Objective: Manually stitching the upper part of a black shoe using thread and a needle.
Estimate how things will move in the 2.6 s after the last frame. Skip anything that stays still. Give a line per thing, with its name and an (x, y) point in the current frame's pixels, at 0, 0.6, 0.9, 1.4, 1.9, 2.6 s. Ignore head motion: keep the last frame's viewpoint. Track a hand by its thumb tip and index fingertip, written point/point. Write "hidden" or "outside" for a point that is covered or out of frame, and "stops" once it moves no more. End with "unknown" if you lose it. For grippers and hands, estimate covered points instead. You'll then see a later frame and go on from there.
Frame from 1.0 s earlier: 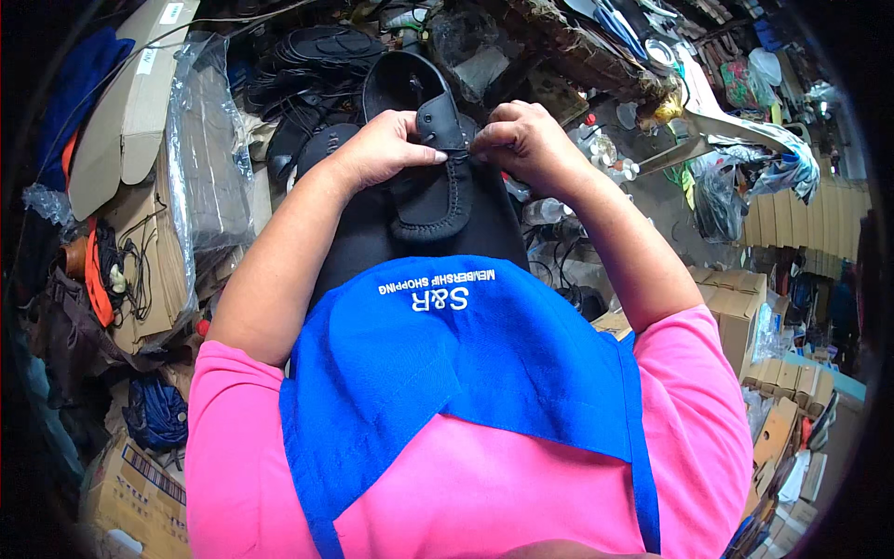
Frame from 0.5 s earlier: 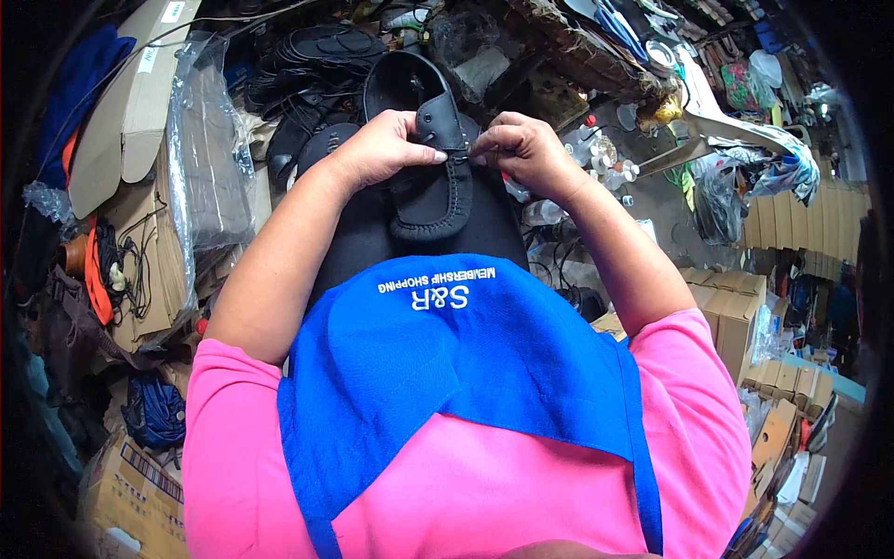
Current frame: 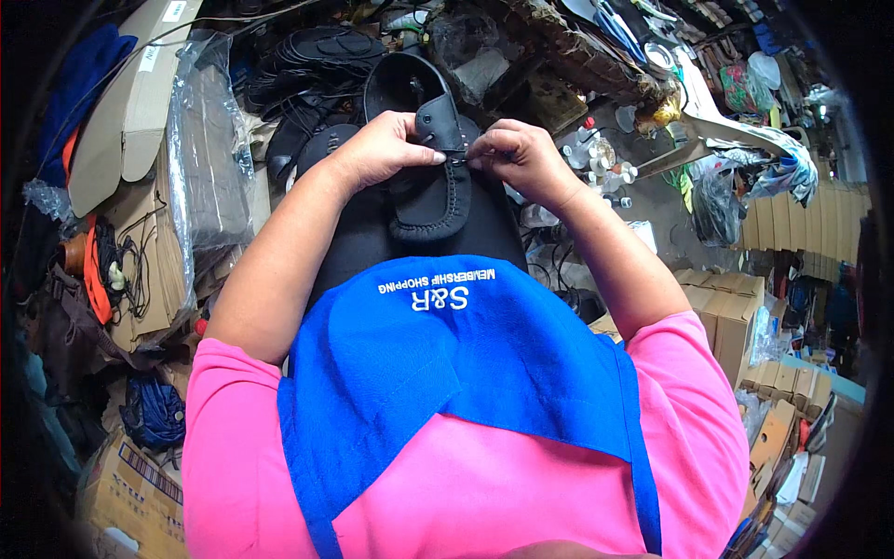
left hand: (441, 162)/(453, 147) (440, 163)/(453, 147) (440, 162)/(453, 148) (437, 166)/(451, 153) (424, 169)/(439, 160) (423, 162)/(432, 143)
right hand: (479, 166)/(473, 156) (482, 163)/(473, 153) (477, 166)/(472, 154) (474, 171)/(465, 162) (456, 179)/(459, 175) (457, 165)/(456, 162)

